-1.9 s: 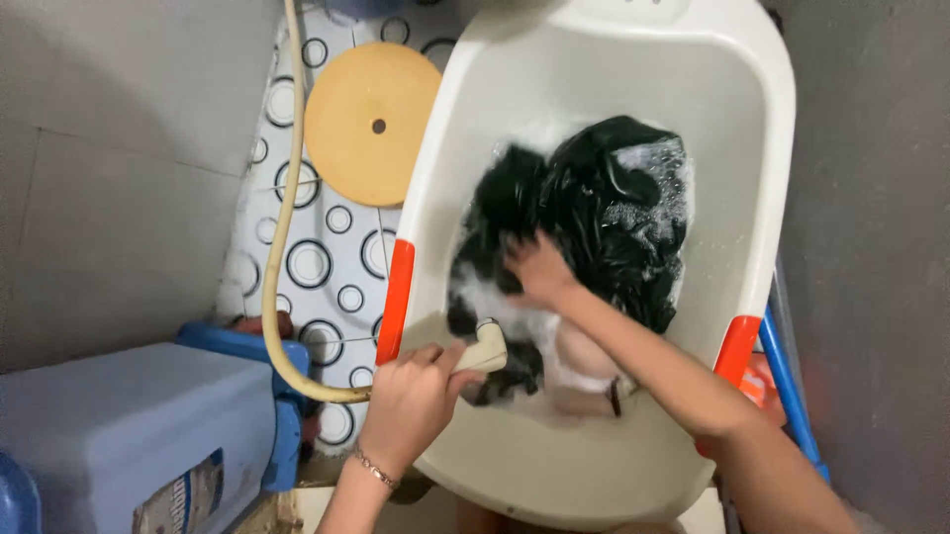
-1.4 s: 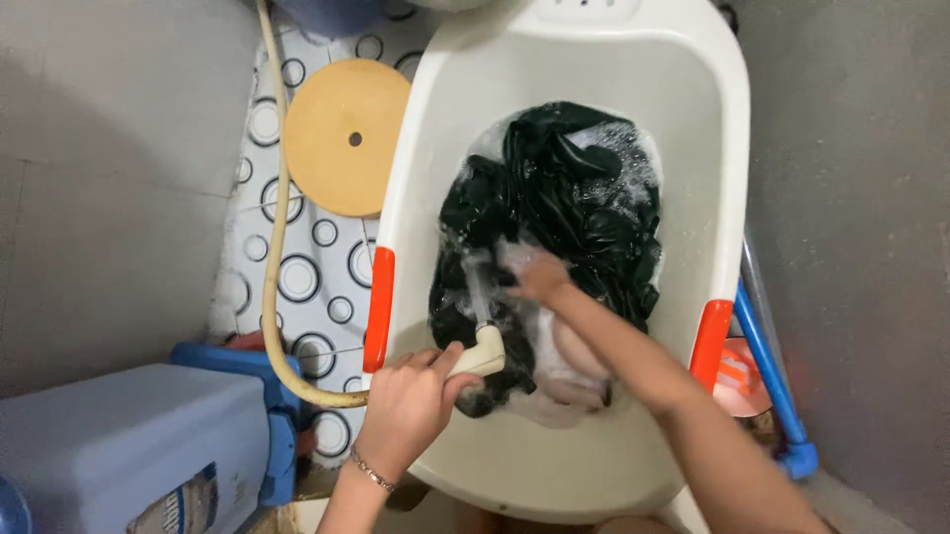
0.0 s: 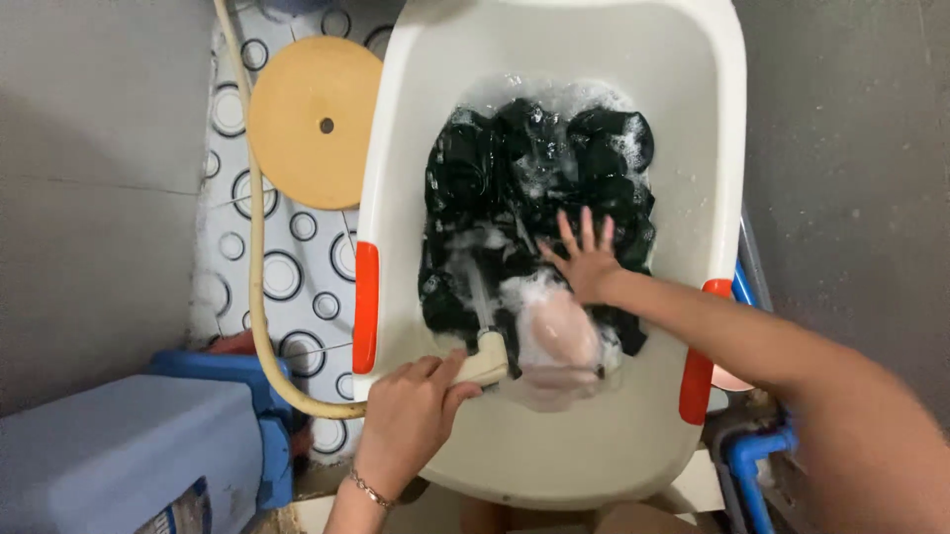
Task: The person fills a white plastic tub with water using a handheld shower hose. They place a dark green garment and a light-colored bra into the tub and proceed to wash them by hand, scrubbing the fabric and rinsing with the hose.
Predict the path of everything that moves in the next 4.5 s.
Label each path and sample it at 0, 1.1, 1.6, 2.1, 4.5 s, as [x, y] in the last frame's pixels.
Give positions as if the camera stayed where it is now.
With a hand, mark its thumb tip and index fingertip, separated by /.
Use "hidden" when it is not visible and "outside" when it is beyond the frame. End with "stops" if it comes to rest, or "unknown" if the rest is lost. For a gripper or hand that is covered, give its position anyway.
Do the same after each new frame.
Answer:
cream handheld sprayer with hose: [484, 363] [509, 379] [510, 379] [515, 377] [504, 383]
dark green garment: [527, 205] [530, 190] [531, 187] [530, 188] [525, 182]
left hand: [479, 387]/[462, 352] [502, 404]/[483, 374] [502, 402]/[484, 374] [509, 400]/[491, 371] [499, 405]/[478, 385]
right hand: [574, 299]/[540, 244] [520, 266]/[527, 216] [520, 257]/[521, 259] [513, 270]/[498, 287] [507, 290]/[491, 282]

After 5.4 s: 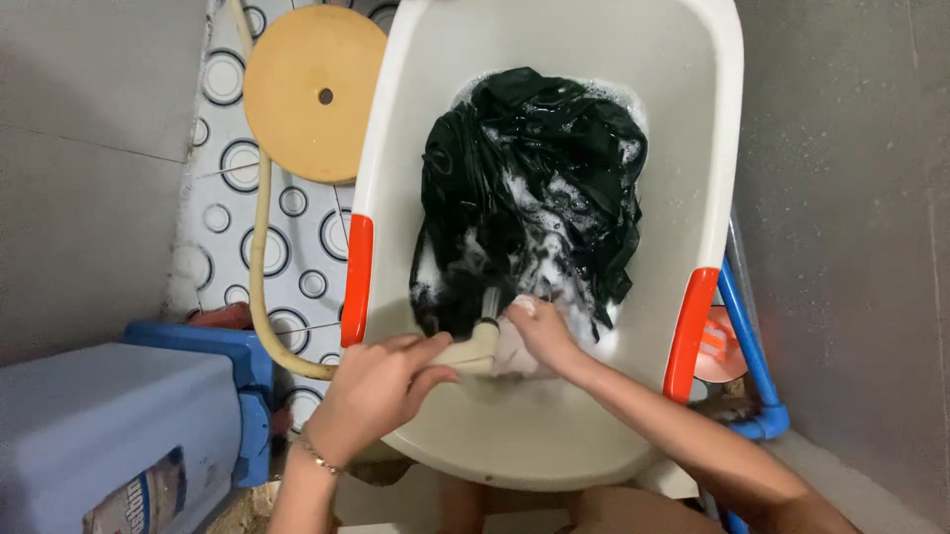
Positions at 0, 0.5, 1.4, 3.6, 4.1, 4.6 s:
cream handheld sprayer with hose: [473, 352] [469, 352] [481, 356] [485, 367] [475, 363] [485, 364]
light pink bra: [521, 341] [521, 309] [543, 227] [528, 240] [520, 233] [519, 231]
left hand: [457, 374]/[450, 347] [450, 374]/[436, 352] [469, 377]/[453, 355] [475, 386]/[459, 362] stops
right hand: [510, 308]/[517, 322] [515, 297]/[529, 255] [530, 255]/[539, 242] [554, 284]/[541, 282] [515, 324]/[519, 324] [543, 285]/[536, 281]

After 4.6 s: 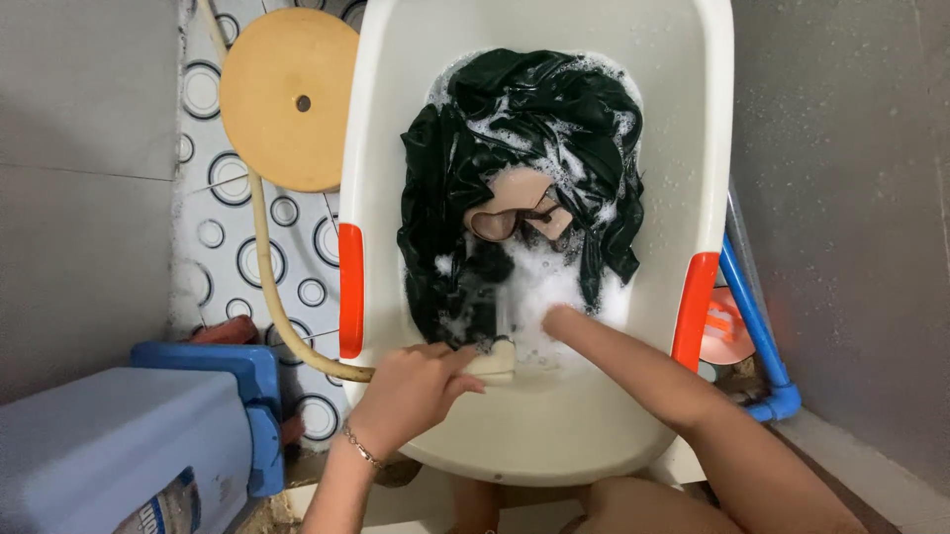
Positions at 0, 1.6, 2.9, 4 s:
cream handheld sprayer with hose: [493, 362] [512, 379] [484, 352] [463, 321]
left hand: [485, 383]/[470, 358] [498, 395]/[483, 377] [477, 378]/[463, 345] [462, 344]/[442, 307]
right hand: [549, 271]/[542, 268] [507, 288]/[510, 295] [474, 301]/[460, 307] [460, 289]/[439, 292]

